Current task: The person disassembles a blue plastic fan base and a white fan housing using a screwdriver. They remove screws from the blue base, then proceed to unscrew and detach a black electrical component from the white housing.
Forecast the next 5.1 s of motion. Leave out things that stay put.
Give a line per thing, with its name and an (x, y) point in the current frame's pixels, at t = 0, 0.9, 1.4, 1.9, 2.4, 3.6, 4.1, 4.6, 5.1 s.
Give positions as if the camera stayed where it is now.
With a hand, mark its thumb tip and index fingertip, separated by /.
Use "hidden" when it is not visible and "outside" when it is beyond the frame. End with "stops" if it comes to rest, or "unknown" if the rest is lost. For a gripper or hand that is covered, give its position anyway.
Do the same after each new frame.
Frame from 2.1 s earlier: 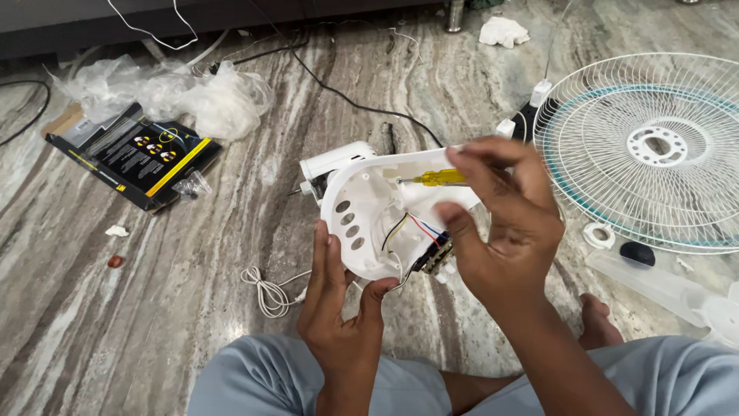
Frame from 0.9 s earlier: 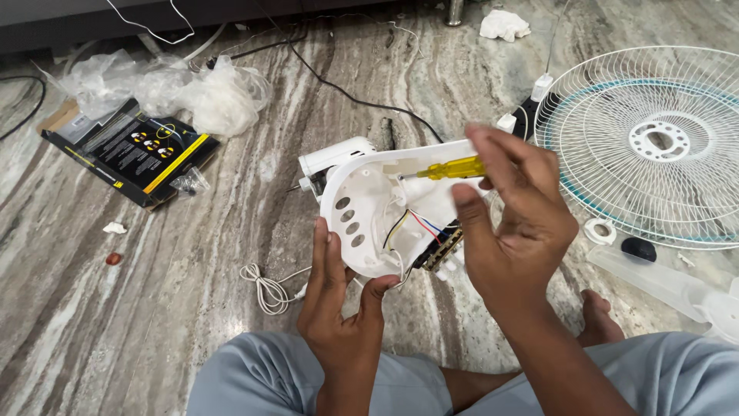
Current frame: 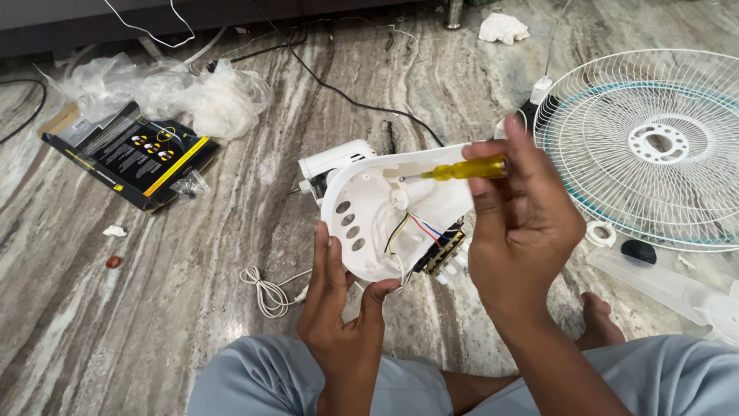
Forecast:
white fan housing: (393, 208) (401, 215) (402, 215) (402, 216) (401, 218) (405, 219) (400, 222) stops
yellow screwdriver: (460, 171) (464, 208) (448, 207) (439, 211) (445, 215) (554, 220) (546, 260) (548, 237) (542, 241)
black switch assembly with white buttons: (442, 251) (438, 267) (435, 269) (432, 271) (434, 272) (445, 266) (443, 271) stops
small metal screw: (402, 179) (410, 189) (410, 193) hidden hidden hidden (492, 258) hidden hidden
left hand: (394, 275)/(337, 236) (400, 285)/(347, 246) (400, 285)/(349, 249) (401, 285)/(350, 251) (403, 287)/(351, 249) (399, 289)/(343, 251) (394, 289)/(336, 252) stops
right hand: (471, 177)/(498, 135) (425, 195)/(426, 183) (413, 196)/(417, 192) (414, 192)/(419, 189) (421, 198)/(423, 194) (508, 209)/(505, 203) (494, 268)/(492, 255) (523, 257)/(525, 250) (528, 260)/(547, 261)

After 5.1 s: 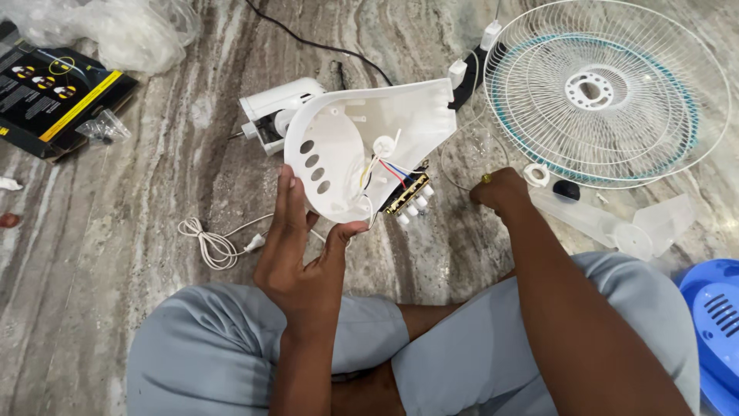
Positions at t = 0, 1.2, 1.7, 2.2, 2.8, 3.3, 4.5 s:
yellow screwdriver: (486, 179) (477, 184) (477, 184) (475, 183) (472, 164) (491, 152) (498, 151)
black switch assembly with white buttons: (408, 194) (406, 193) (408, 193) (407, 192) (403, 179) (411, 184) (412, 178)
right hand: (474, 197)/(490, 197) (464, 206)/(484, 208) (466, 206)/(484, 208) (467, 206)/(484, 208) (454, 180)/(468, 190) (491, 135)/(494, 134) (548, 113)/(523, 139)

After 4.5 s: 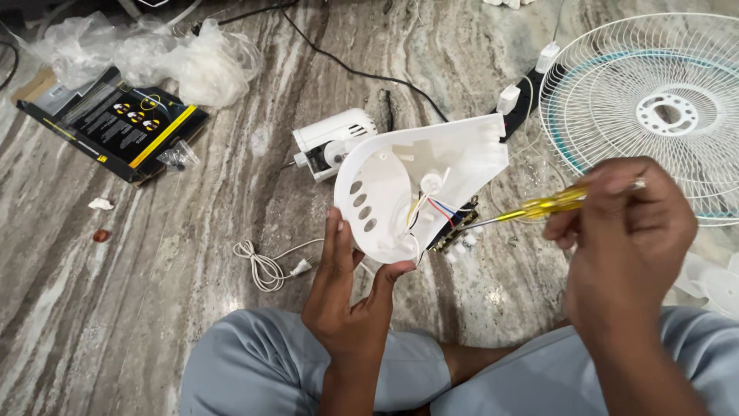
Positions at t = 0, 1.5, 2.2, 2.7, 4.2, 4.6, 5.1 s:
white fan housing: (411, 184) (416, 186) (416, 187) (415, 187) (395, 197) stops
yellow screwdriver: (552, 205) (516, 224) (521, 225) (510, 234) (514, 220) stops
black switch assembly with white buttons: (455, 228) (473, 225) (484, 223) (459, 232) (448, 241) stops
left hand: (409, 259)/(346, 220) (411, 261)/(347, 220) (412, 262)/(350, 221) (409, 263)/(346, 223) (374, 271)/(305, 227) (376, 271)/(310, 224) (376, 274)/(313, 232)
right hand: (612, 169)/(582, 193) (463, 236)/(474, 231) (463, 234)/(473, 222) (462, 252)/(475, 228) (472, 225)/(492, 180) (476, 224)/(492, 183) (474, 224)/(490, 186)

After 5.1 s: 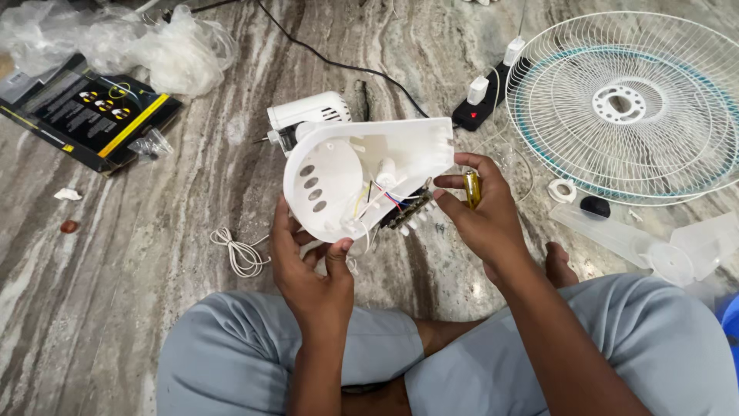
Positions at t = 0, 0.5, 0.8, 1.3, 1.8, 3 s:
white fan housing: (365, 173) (357, 176) (356, 180) (355, 171) (366, 188) (361, 217)
yellow screwdriver: (472, 191) (472, 188) (458, 197) (437, 168) (456, 178) (449, 195)
black switch assembly with white buttons: (409, 210) (401, 212) (395, 215) (384, 204) (392, 222) (382, 266)
left hand: (346, 241)/(284, 200) (342, 242)/(259, 200) (340, 232)/(273, 195) (334, 213)/(286, 166) (341, 243)/(308, 194) (268, 197)/(210, 172)
right hand: (436, 194)/(452, 160) (439, 191)/(446, 158) (427, 197)/(437, 163) (413, 169)/(419, 175) (428, 175)/(436, 177) (468, 154)/(422, 181)

